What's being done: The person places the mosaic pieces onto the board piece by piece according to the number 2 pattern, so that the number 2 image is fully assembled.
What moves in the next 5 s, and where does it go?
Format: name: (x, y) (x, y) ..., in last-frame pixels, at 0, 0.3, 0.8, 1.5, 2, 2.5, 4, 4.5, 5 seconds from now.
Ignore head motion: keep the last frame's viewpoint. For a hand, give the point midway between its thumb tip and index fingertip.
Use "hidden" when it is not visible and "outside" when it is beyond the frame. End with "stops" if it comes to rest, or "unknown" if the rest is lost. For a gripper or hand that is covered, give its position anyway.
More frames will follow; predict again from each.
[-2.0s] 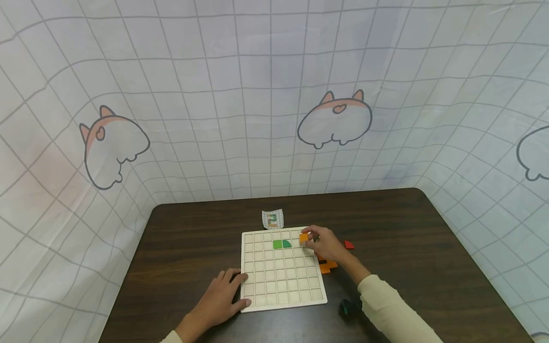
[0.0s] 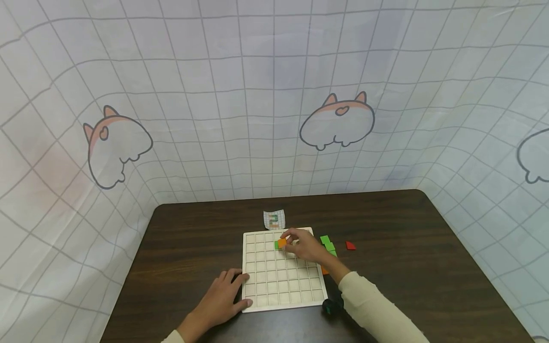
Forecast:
orange square mosaic tile: (282, 243) (279, 243) (276, 243) (274, 246) (274, 245) stops
right hand: (281, 240) (278, 240) (275, 241) (273, 242) stops

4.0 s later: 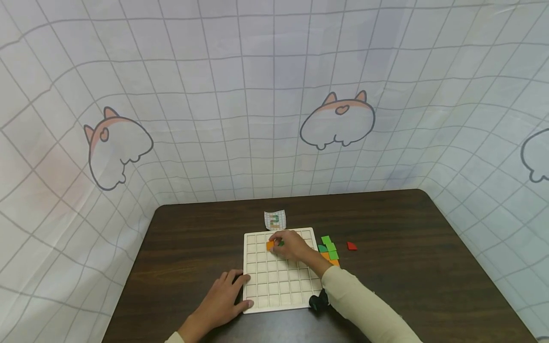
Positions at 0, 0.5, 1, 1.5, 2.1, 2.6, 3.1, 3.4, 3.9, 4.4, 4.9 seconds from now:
right hand: (270, 243) (270, 243) (270, 243) (269, 244) (269, 244) (271, 243) (289, 237) (303, 235) (318, 234) stops

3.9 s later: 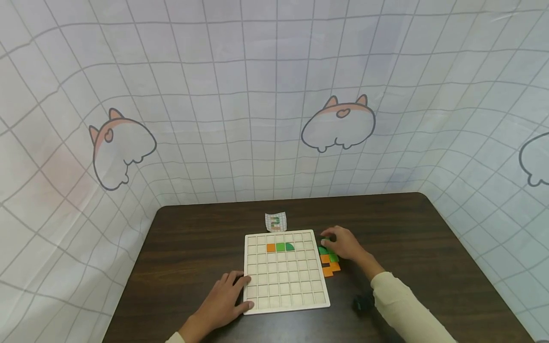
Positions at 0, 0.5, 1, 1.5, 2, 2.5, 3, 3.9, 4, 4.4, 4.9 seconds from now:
light green square mosaic tile: (326, 242) (326, 242) (325, 242) (326, 242) (326, 241) (326, 241) (326, 241) (324, 241) (323, 242) (320, 245) (317, 248)
right hand: (319, 236) (321, 237) (321, 237) (321, 237) (321, 239) (321, 239) (319, 238) (315, 239) (314, 240) (311, 243) (308, 247)

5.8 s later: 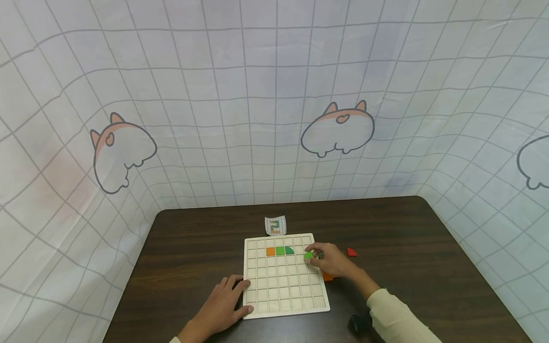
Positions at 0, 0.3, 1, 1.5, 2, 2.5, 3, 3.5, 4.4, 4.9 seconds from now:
light green square mosaic tile: (308, 255) (305, 257) (300, 257) (297, 257) (293, 260) stops
right hand: (304, 253) (302, 254) (297, 254) (295, 253) (292, 257) stops

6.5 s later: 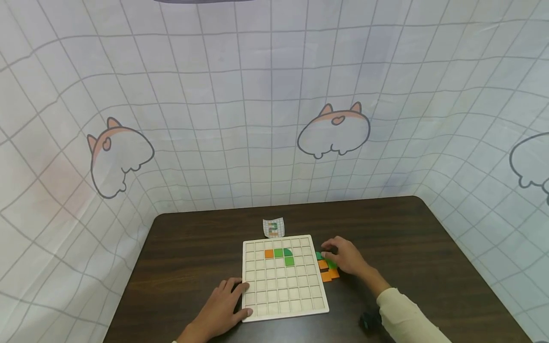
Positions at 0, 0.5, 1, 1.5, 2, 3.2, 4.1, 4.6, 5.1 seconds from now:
right hand: (320, 247) (316, 251) (315, 253) (315, 253) (315, 254) (314, 252) (309, 259) stops

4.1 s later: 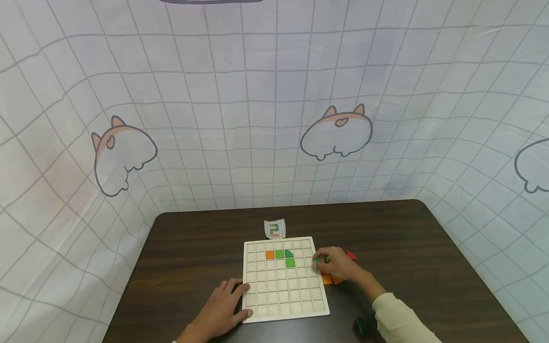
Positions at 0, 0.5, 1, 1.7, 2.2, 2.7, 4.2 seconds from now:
dark green quarter-circle mosaic tile: (318, 260) (316, 262) (313, 264) (311, 265) (309, 266) (307, 265) (296, 272)
right hand: (311, 260) (308, 262) (308, 263) (307, 264) (305, 264) (303, 264) (293, 268)

